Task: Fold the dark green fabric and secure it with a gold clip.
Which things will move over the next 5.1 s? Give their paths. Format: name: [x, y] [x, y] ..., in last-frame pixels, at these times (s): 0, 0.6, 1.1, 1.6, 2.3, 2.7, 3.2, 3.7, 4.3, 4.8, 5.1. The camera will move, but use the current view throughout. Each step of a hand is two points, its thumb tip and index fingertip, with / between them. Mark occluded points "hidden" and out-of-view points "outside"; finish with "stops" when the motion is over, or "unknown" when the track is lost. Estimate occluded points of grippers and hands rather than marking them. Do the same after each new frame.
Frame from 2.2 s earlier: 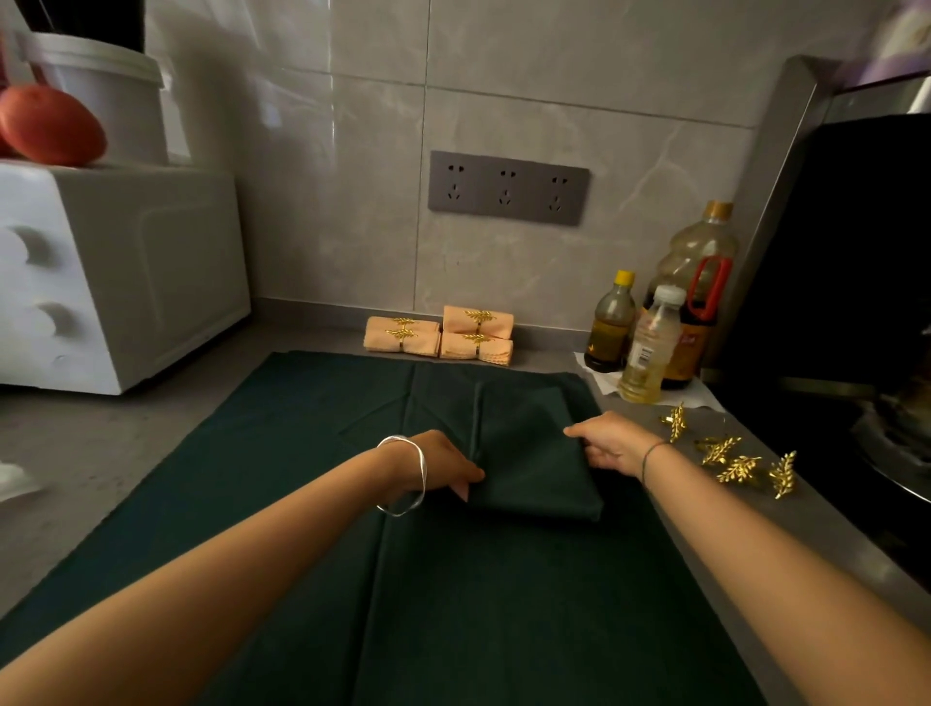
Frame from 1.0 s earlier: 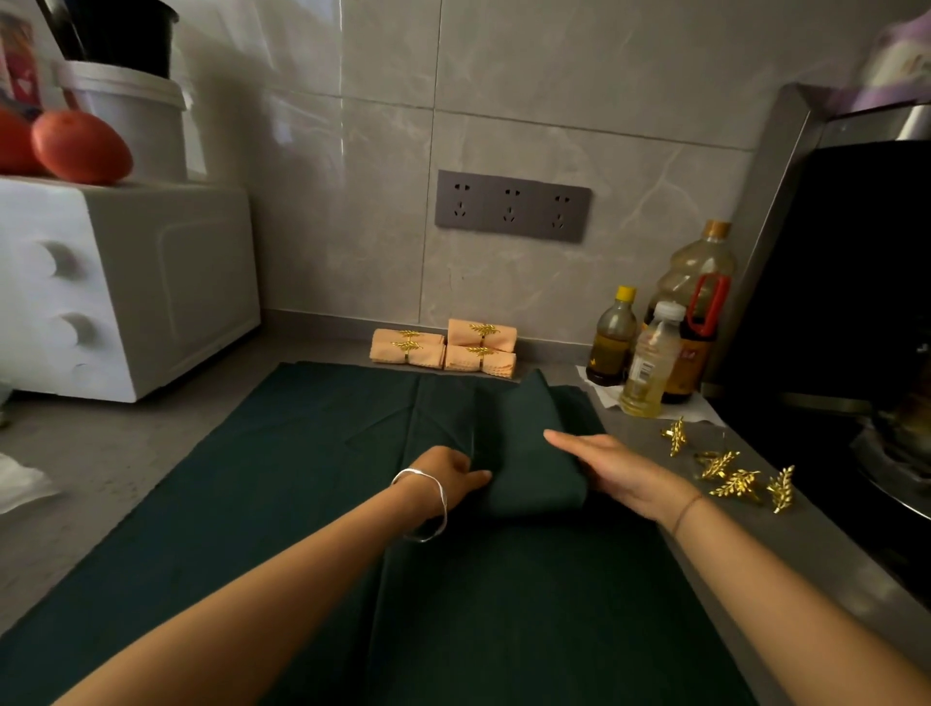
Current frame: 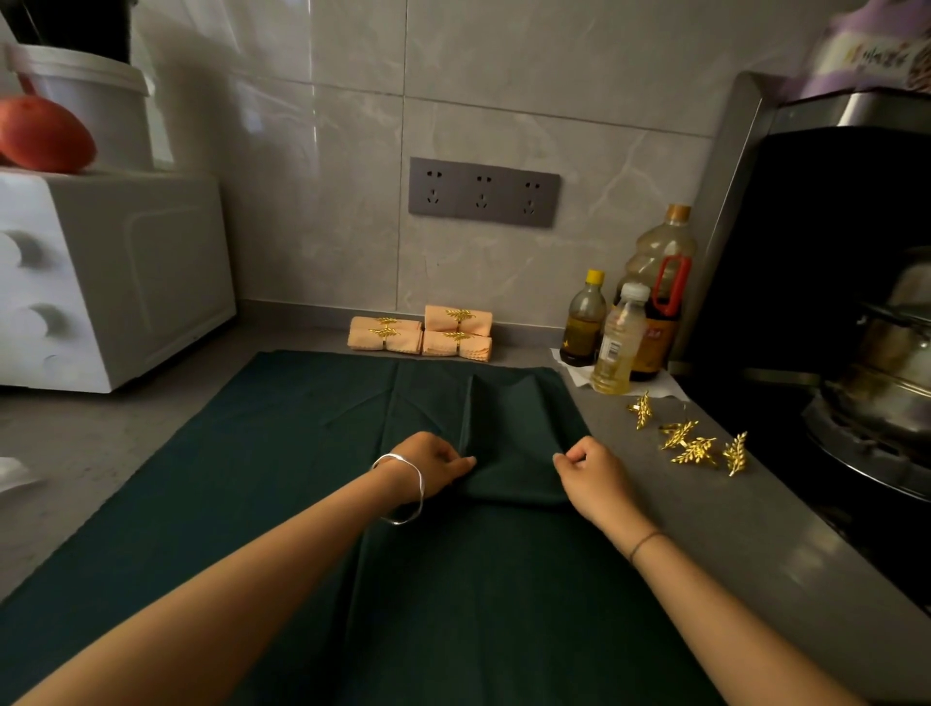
dark green cloth napkin: [514, 441] [511, 444] [508, 440] [507, 438] [504, 504] [502, 490] [500, 453] [497, 456] [490, 457] [499, 461] [509, 460]
left hand: [474, 453]/[465, 474] [471, 459]/[456, 467] [499, 502]/[496, 455] [494, 503]/[501, 448] [453, 554]/[489, 485] [448, 505]/[470, 482] [458, 469]/[443, 482] [473, 415]/[476, 422] [473, 421]/[475, 422] [493, 459]/[493, 426] [495, 460]/[505, 432]
right hand: [556, 451]/[563, 464] [552, 453]/[565, 456] [522, 507]/[518, 458] [549, 483]/[519, 446] [548, 581]/[517, 507] [559, 545]/[533, 509] [532, 459]/[534, 457] [526, 460]/[538, 433] [497, 446]/[501, 415] [501, 445]/[503, 414] [526, 484]/[513, 444]

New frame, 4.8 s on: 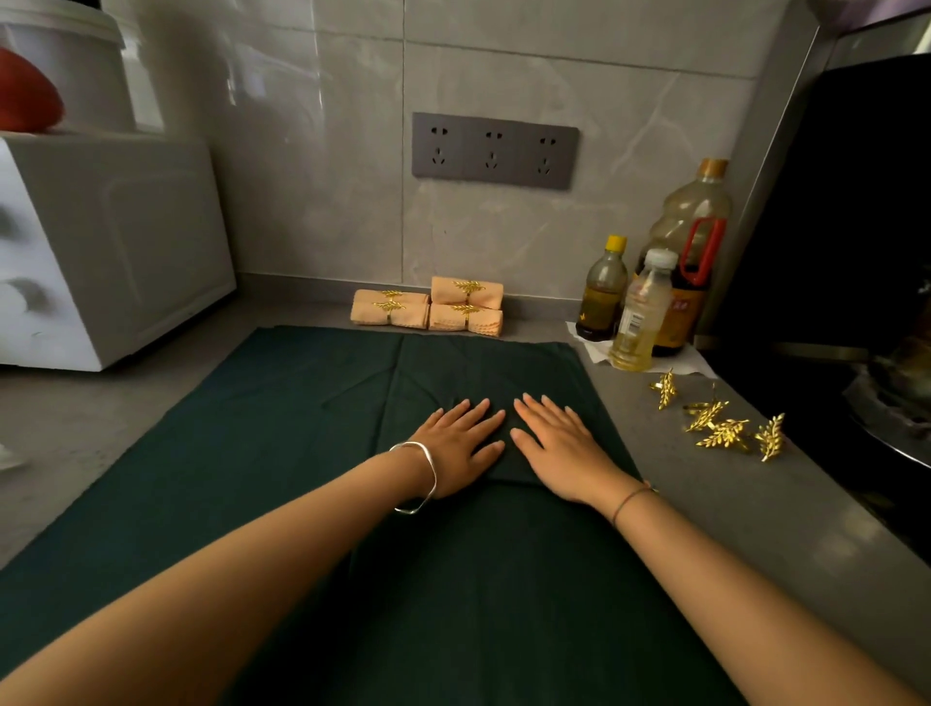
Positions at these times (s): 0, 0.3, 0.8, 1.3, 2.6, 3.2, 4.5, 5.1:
dark green cloth napkin: [508, 444] [518, 444] [515, 440] [512, 492] [508, 475] [522, 467] [514, 477] [513, 472]
left hand: [501, 443]/[502, 406] [502, 444]/[514, 413] [478, 468]/[492, 420] [462, 530]/[533, 496] [453, 488]/[442, 483] [499, 440]/[503, 438] [497, 502]/[516, 451] [468, 481]/[483, 444]
right hand: [510, 427]/[513, 393] [535, 470]/[522, 426] [535, 474]/[523, 425] [569, 533]/[531, 476] [562, 474]/[564, 487] [559, 463]/[576, 468] [532, 494]/[512, 452] [566, 500]/[546, 467]

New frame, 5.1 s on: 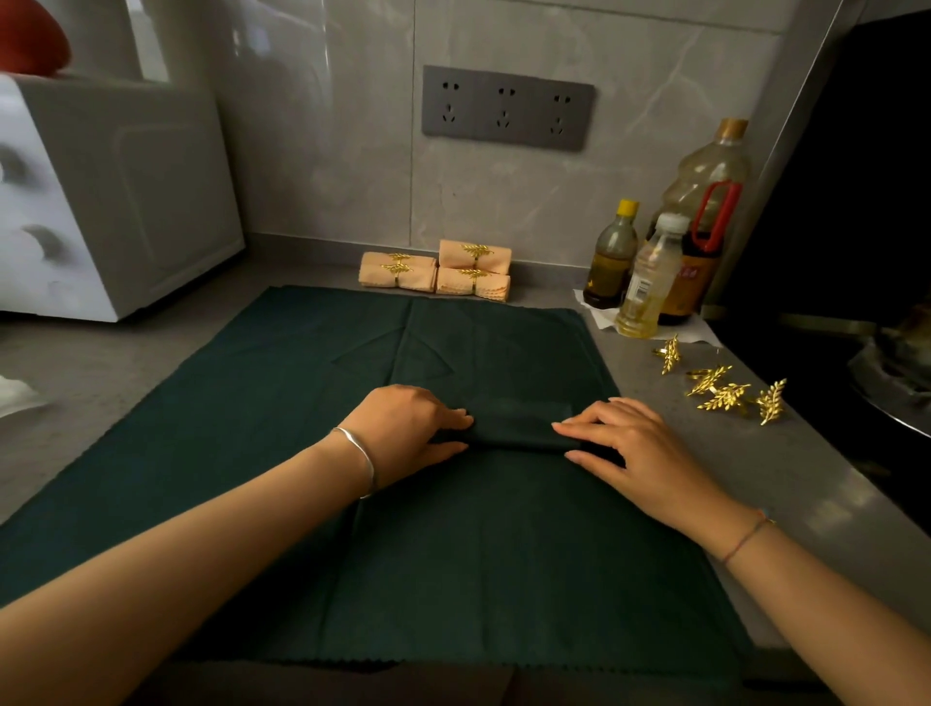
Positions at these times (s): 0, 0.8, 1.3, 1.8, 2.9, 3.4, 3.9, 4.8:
dark green cloth napkin: [516, 425] [514, 415] [521, 404] [537, 408] [548, 387] [592, 393] [594, 390] [512, 360]
gold leaf napkin ring: [724, 397] [724, 397] [724, 397] [724, 397] [724, 397] [724, 397] [731, 400] [533, 349]
left hand: [473, 432]/[488, 399] [460, 408]/[459, 406] [484, 383]/[469, 370] [518, 389]/[519, 391] [534, 391]/[541, 367] [595, 397]/[596, 377] [601, 395]/[600, 372] [505, 367]/[505, 341]
right hand: [566, 452]/[549, 422] [565, 418]/[559, 409] [561, 406]/[565, 403] [561, 400]/[552, 392] [559, 402]/[558, 376] [667, 394]/[678, 378] [721, 387]/[745, 383] [540, 344]/[547, 337]

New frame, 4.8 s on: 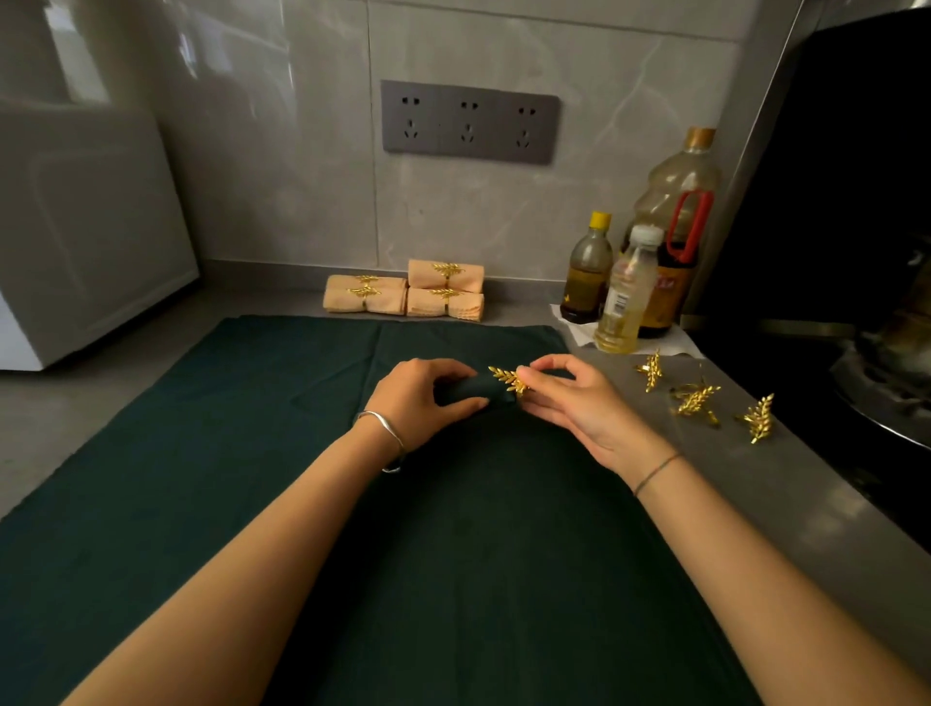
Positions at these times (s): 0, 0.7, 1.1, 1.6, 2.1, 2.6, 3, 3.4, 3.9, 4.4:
dark green cloth napkin: [487, 390] [487, 411] [485, 416] [491, 412] [492, 427] [488, 421] [496, 421] stops
gold leaf napkin ring: [509, 380] [492, 408] [494, 412] [475, 407] [490, 417] [491, 412] [493, 408] stops
left hand: [480, 399]/[479, 369] [486, 425]/[488, 378] [502, 440]/[503, 387] [485, 426]/[483, 389] [474, 446]/[473, 397] [478, 437]/[474, 400] [457, 441]/[459, 394] [445, 433]/[456, 400] [464, 423]/[467, 394] [434, 404]/[440, 392]
right hand: [516, 372]/[524, 362] [510, 425]/[500, 389] [509, 427]/[508, 393] [520, 432]/[522, 399] [531, 446]/[529, 403] [487, 439]/[482, 402] [517, 441]/[507, 402] [526, 443]/[510, 400] [489, 436]/[486, 397] [553, 428]/[554, 398]

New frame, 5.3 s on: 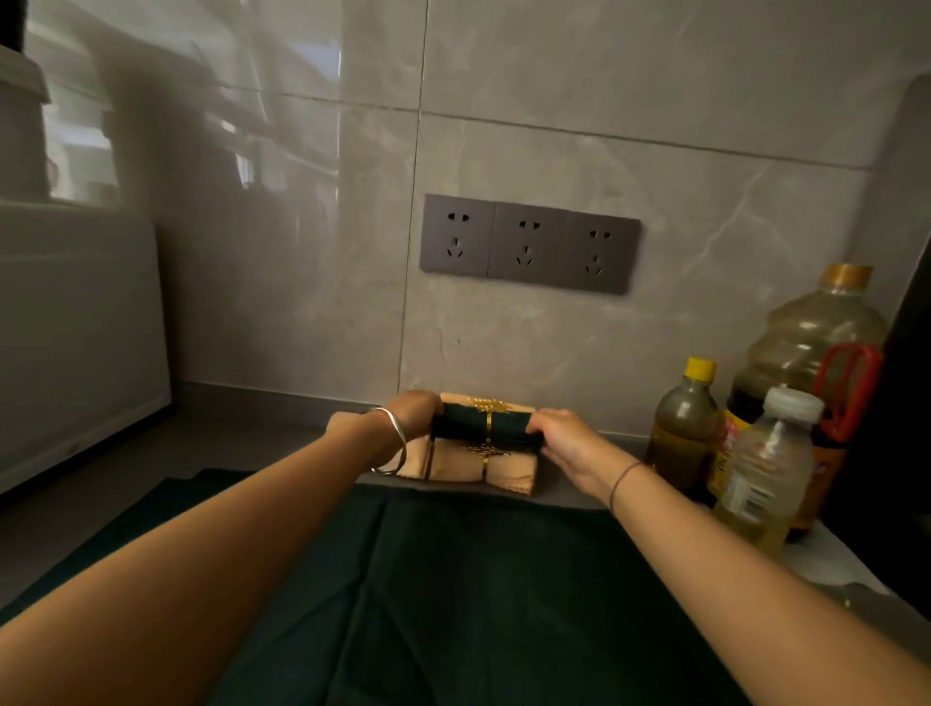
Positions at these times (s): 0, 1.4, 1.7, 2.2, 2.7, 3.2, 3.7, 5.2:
dark green cloth napkin: [361, 597] [361, 597] [361, 597] [361, 597] [431, 682] [440, 672] [454, 705] [448, 671]
left hand: [433, 415]/[442, 426] outside unknown
right hand: [527, 430]/[513, 427] outside unknown

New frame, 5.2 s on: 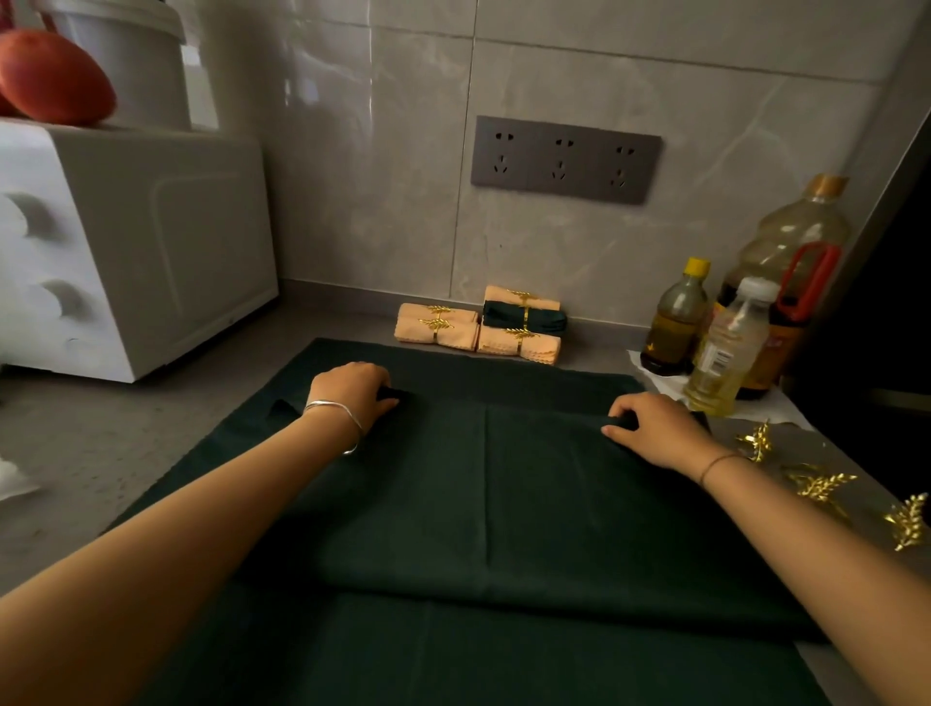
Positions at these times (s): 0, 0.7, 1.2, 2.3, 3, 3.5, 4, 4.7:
dark green cloth napkin: [486, 498] [485, 488] [482, 486] [486, 489] [487, 471] [503, 535] [504, 492] [516, 490]
left hand: [396, 394]/[387, 381] [477, 527]/[466, 469] [452, 512]/[431, 452] [417, 569]/[411, 469] [362, 542]/[411, 491] [379, 518]/[363, 516] [396, 446]/[396, 442] [514, 489]/[507, 441]
right hand: [600, 427]/[605, 425] [485, 490]/[476, 450] [503, 506]/[502, 460] [641, 572]/[623, 491] [640, 571]/[591, 539] [652, 564]/[653, 564] [615, 478]/[620, 487] [590, 468]/[582, 437]

